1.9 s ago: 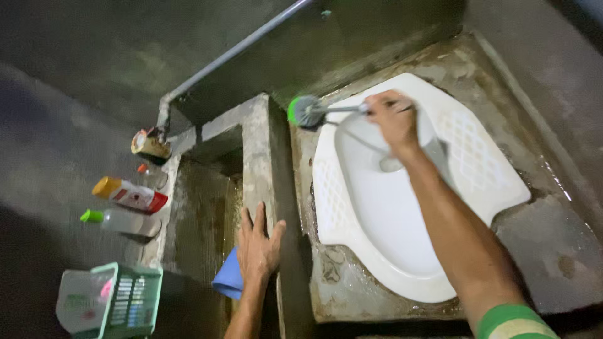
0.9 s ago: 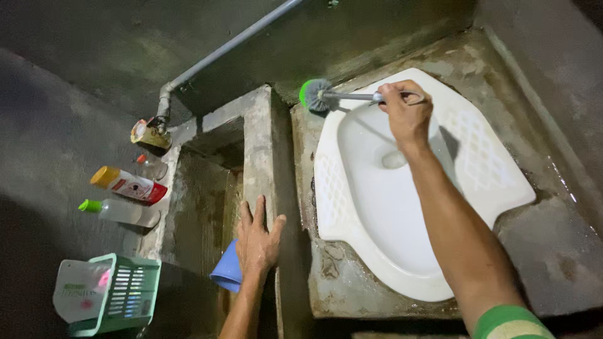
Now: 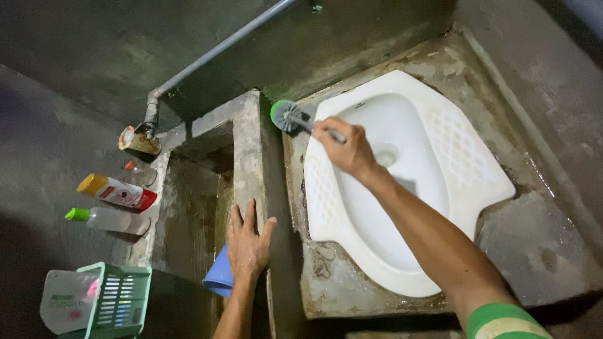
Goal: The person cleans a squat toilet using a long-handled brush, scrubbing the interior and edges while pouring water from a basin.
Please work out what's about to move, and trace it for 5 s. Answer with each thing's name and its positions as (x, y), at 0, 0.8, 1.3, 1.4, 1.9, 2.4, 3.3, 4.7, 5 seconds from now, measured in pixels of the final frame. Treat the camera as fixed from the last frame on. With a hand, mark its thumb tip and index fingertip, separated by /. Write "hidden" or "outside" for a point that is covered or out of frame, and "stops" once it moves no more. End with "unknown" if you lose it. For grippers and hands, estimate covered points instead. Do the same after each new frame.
grey toilet brush with green tip: (305, 124) (294, 134) (295, 140) (295, 139) (292, 142) (290, 141) (287, 142) (281, 166) (285, 181)
right hand: (317, 130)/(317, 128) (297, 156)/(297, 146) (292, 150)/(296, 145) (291, 146)/(295, 139) (294, 156)/(297, 152) (291, 168)/(292, 164) (287, 169)/(288, 157) (297, 197)/(301, 194) (293, 220)/(300, 220)

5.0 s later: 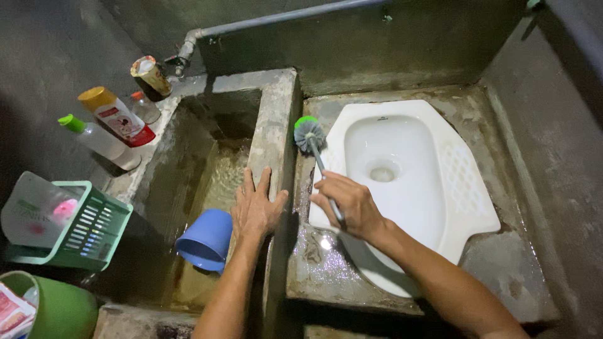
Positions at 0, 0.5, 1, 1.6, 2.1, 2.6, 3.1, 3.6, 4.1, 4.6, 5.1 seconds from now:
grey toilet brush with green tip: (318, 158) (321, 149) (331, 118) (355, 114) (354, 112) (361, 111) (327, 144) (330, 146) (334, 145) (330, 135) (335, 146)
right hand: (315, 197)/(320, 198) (315, 180)/(317, 179) (333, 145)/(330, 144) (366, 131)/(362, 127) (399, 119)/(392, 121) (393, 119)/(387, 123) (328, 172)/(326, 168) (330, 173)/(329, 167) (336, 170)/(336, 163) (327, 163)/(326, 158) (335, 177)/(334, 169)

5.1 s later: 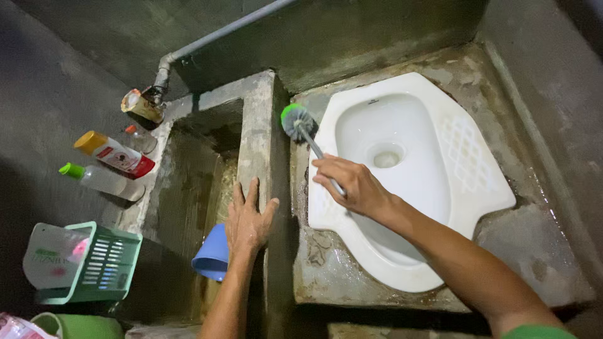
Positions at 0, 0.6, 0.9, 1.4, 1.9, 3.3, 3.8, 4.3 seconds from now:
grey toilet brush with green tip: (314, 146) (321, 117) (326, 134) (323, 139) (325, 150) (325, 126) (320, 144) (323, 135)
right hand: (319, 178)/(318, 170) (330, 146)/(330, 139) (337, 165)/(338, 159) (334, 174)/(335, 168) (342, 187)/(340, 179) (332, 165)/(331, 161) (335, 178)/(334, 172) (337, 165)/(336, 157)

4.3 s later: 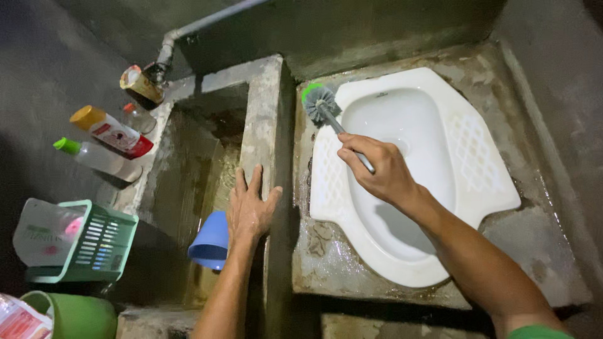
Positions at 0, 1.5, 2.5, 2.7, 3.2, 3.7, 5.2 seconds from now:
grey toilet brush with green tip: (334, 124) (328, 133) (340, 112) (339, 106) (339, 109) (333, 112) (332, 118)
right hand: (346, 155)/(346, 148) (332, 161)/(334, 155) (347, 142)/(347, 137) (343, 142)/(343, 138) (336, 148)/(338, 146) (331, 149)/(333, 146) (339, 150)/(340, 144)

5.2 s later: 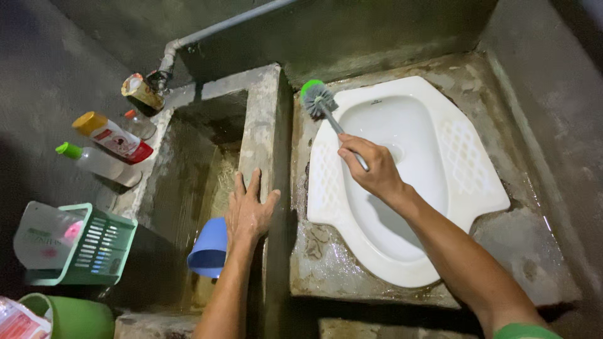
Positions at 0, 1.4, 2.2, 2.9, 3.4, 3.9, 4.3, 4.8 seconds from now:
grey toilet brush with green tip: (333, 121) (319, 147) (316, 173) (329, 137) (333, 129) (333, 133) (324, 138) (317, 147)
right hand: (340, 152)/(340, 146) (326, 161)/(329, 168) (316, 205)/(330, 214) (335, 162)/(339, 172) (344, 148)/(348, 160) (348, 148)/(345, 154) (327, 165)/(332, 173) (325, 172)/(330, 181)

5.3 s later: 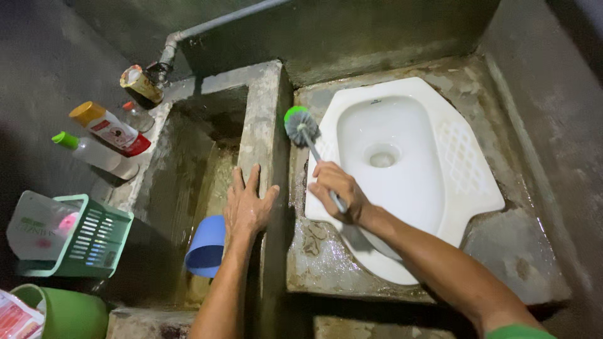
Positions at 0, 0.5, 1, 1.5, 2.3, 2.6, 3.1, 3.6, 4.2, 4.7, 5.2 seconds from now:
grey toilet brush with green tip: (314, 151) (312, 166) (310, 181) (305, 192) (305, 191) (305, 193) (303, 191) (301, 217) (305, 210) (306, 211) (310, 204)
right hand: (309, 189)/(320, 199) (309, 201)/(324, 212) (295, 231)/(316, 237) (286, 259)/(314, 259) (278, 262)/(304, 259) (287, 271)/(314, 264) (285, 270)/(312, 263) (282, 317)/(316, 303) (281, 286)/(308, 282) (281, 292)/(312, 284) (286, 269)/(300, 267)

